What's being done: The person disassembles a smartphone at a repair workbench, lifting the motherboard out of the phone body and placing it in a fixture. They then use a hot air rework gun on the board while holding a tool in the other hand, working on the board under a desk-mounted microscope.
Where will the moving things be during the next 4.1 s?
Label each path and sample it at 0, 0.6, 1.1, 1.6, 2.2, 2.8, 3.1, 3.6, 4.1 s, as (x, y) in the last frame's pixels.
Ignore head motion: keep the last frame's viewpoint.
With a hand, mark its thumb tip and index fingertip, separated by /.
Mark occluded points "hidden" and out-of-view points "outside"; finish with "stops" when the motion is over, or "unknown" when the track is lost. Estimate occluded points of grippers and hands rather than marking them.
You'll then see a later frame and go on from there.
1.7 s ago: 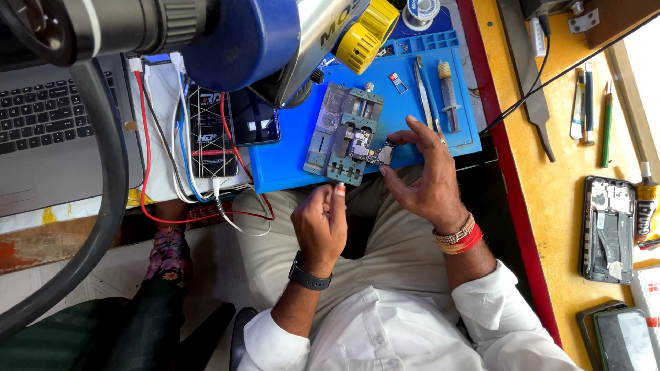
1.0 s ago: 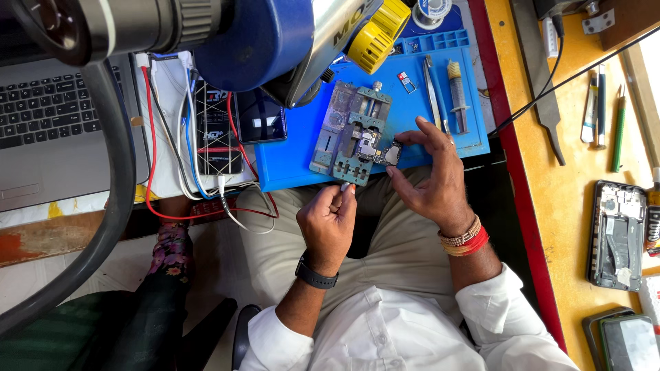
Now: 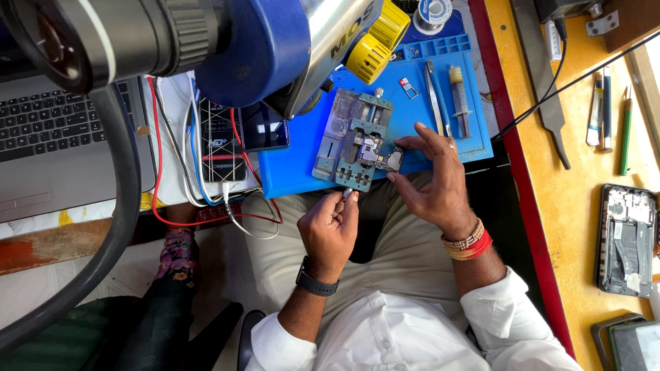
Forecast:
left hand: (355, 195)/(348, 198) (346, 190)/(357, 204) (348, 193)/(356, 196) (353, 195)/(350, 196) (356, 194)/(348, 196) (356, 194)/(347, 194) (356, 194)/(347, 194) (356, 193)/(345, 192) (354, 184)/(343, 185)
right hand: (391, 176)/(419, 126) (389, 176)/(422, 127) (389, 175)/(424, 126) (388, 175)/(423, 126) (388, 175)/(423, 124) (389, 175)/(426, 126) (389, 175)/(427, 126) (387, 175)/(425, 123) (387, 163)/(416, 115)

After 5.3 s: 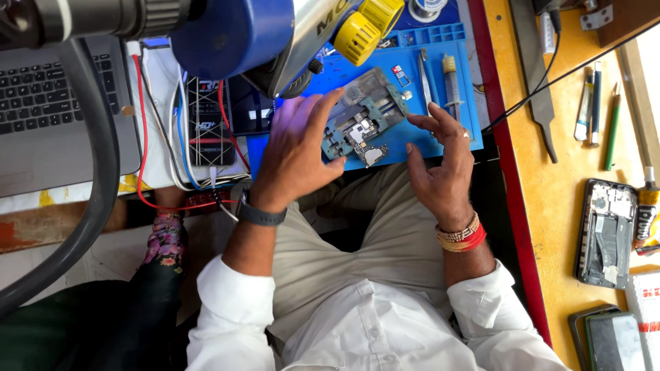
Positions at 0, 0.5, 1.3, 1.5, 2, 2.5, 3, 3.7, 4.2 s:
grey-teal circuit board fixture: (363, 115) (363, 108) (354, 116) (341, 121) (325, 118) stops
phone motherboard: (365, 141) (361, 135) (359, 139) (356, 137) (349, 126) (343, 126) (343, 125) (348, 124) (348, 124)
green-handled precision knife: (613, 128) (613, 128) (613, 128) (613, 128) (608, 121) (605, 115) (643, 116) (361, 195) (354, 216)
left hand: (343, 159)/(339, 89) (333, 143)/(343, 70) (341, 156)/(329, 87) (339, 162)/(319, 107) (346, 155)/(307, 118) (343, 160)/(296, 122) (344, 158)/(296, 123) (326, 187)/(328, 172) (327, 197)/(332, 193)
right hand: (412, 145)/(434, 104) (402, 144)/(416, 114) (446, 126)/(455, 121) (472, 118)/(482, 111) (610, 134)/(616, 124) (594, 144)/(617, 152) (633, 138)/(634, 144) (379, 219)/(373, 216) (374, 232)/(368, 229)

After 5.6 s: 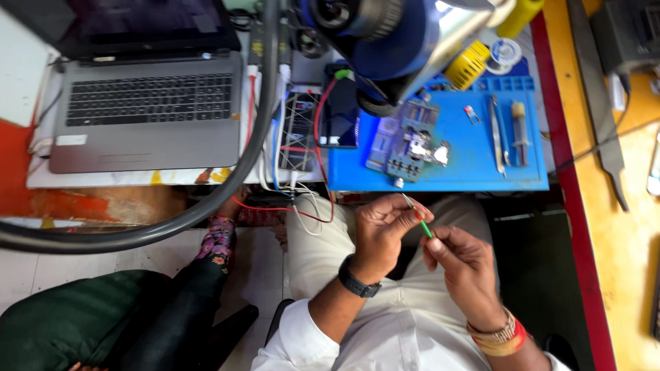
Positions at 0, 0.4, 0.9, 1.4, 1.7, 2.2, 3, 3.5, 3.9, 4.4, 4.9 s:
green-handled precision knife: (423, 224) (421, 220) (526, 215) (550, 216) (561, 219) (559, 215) (569, 232) (551, 224) (505, 222) (504, 210) (533, 206)
hot air rework gun with hose: hidden (290, 14) (290, 14) outside outside outside (260, 6) (360, 301) (455, 324) (460, 295) (459, 286)
left hand: (419, 211)/(421, 211) (384, 187)/(388, 190) (324, 158)/(323, 154) outside outside outside outside (338, 351)/(328, 276) outside/(435, 302) (444, 349)/(443, 279) (441, 341)/(441, 273)
right hand: (430, 242)/(423, 241) (423, 242)/(429, 214) (523, 209)/(513, 211) (538, 203)/(538, 212) (552, 207)/(550, 214) (553, 201)/(547, 211) (560, 221)/(554, 223) (579, 241)/(543, 218) (560, 242)/(516, 230) (557, 230)/(513, 219) (584, 232)/(541, 217)

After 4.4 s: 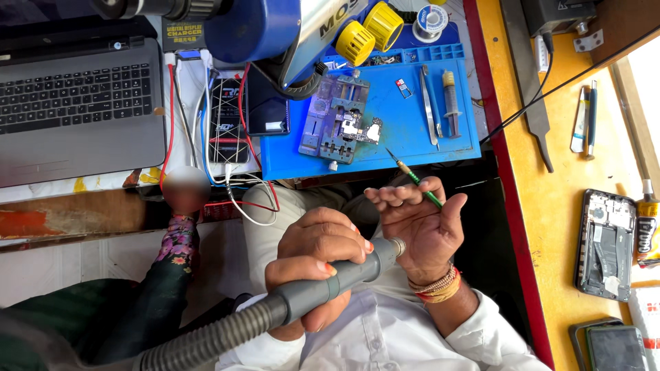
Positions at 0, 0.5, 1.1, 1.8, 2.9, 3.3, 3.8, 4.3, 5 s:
green-handled precision knife: (418, 181) (444, 174) (435, 191) (430, 175) (431, 172) (433, 171) (443, 166) (449, 168) (448, 167)
hot air rework gun with hose: (335, 278) (336, 268) (345, 151) (374, 115) (383, 98) (384, 100) (384, 91) (382, 87) (332, 82)
left hand: (318, 334)/(324, 263) (316, 326)/(321, 257) (340, 167)/(310, 129) (382, 109)/(355, 91) (411, 91)/(386, 84) (411, 91)/(386, 89) (416, 86)/(388, 80) (410, 87)/(380, 73) (342, 61)/(324, 56)
right hand: (467, 195)/(424, 190) (491, 195)/(449, 185) (427, 184)/(430, 180) (418, 164)/(429, 167) (419, 160)/(431, 165) (419, 160)/(431, 163) (426, 157)/(437, 156) (433, 161)/(441, 159) (433, 160)/(440, 158)

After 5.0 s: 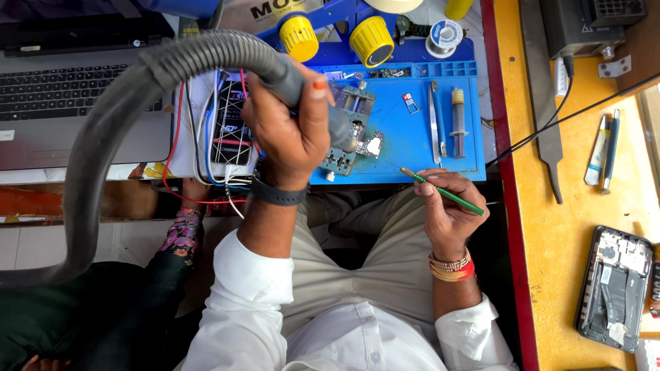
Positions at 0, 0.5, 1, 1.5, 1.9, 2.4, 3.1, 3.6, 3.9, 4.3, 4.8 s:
green-handled precision knife: (439, 190) (424, 197) stops
hot air rework gun with hose: (307, 98) (377, 91) (381, 92) (386, 87) (386, 83) (384, 86) (386, 89) (390, 91) (392, 91) (389, 91) (386, 100)
left hand: (320, 77)/(304, 71) (414, 75)/(381, 51) (416, 83)/(385, 68) (423, 81)/(393, 70) (423, 76)/(393, 65) (419, 78)/(392, 60) (422, 84)/(391, 71) (425, 87)/(396, 74) (427, 87)/(397, 77) (426, 88)/(395, 78) (422, 93)/(391, 82)
right hand: (424, 181)/(432, 180) (414, 188)/(422, 189) (415, 185)/(425, 189) (415, 185)/(423, 187) (414, 186)/(424, 188) (414, 185)/(420, 187) stops

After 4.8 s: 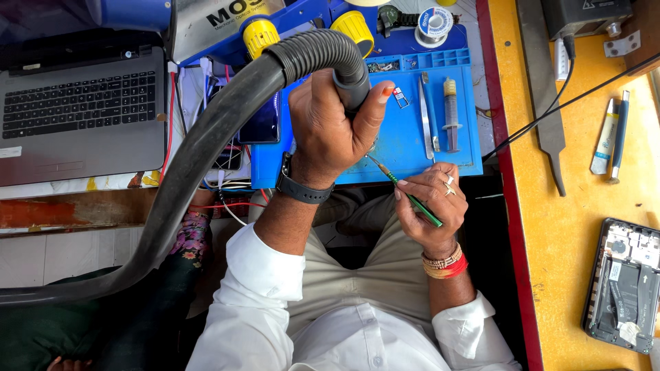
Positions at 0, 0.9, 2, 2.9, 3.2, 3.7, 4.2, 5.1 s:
left hand: (390, 89)/(357, 79) (384, 90)/(351, 80) (384, 88)/(352, 77) (377, 84)/(348, 71) stops

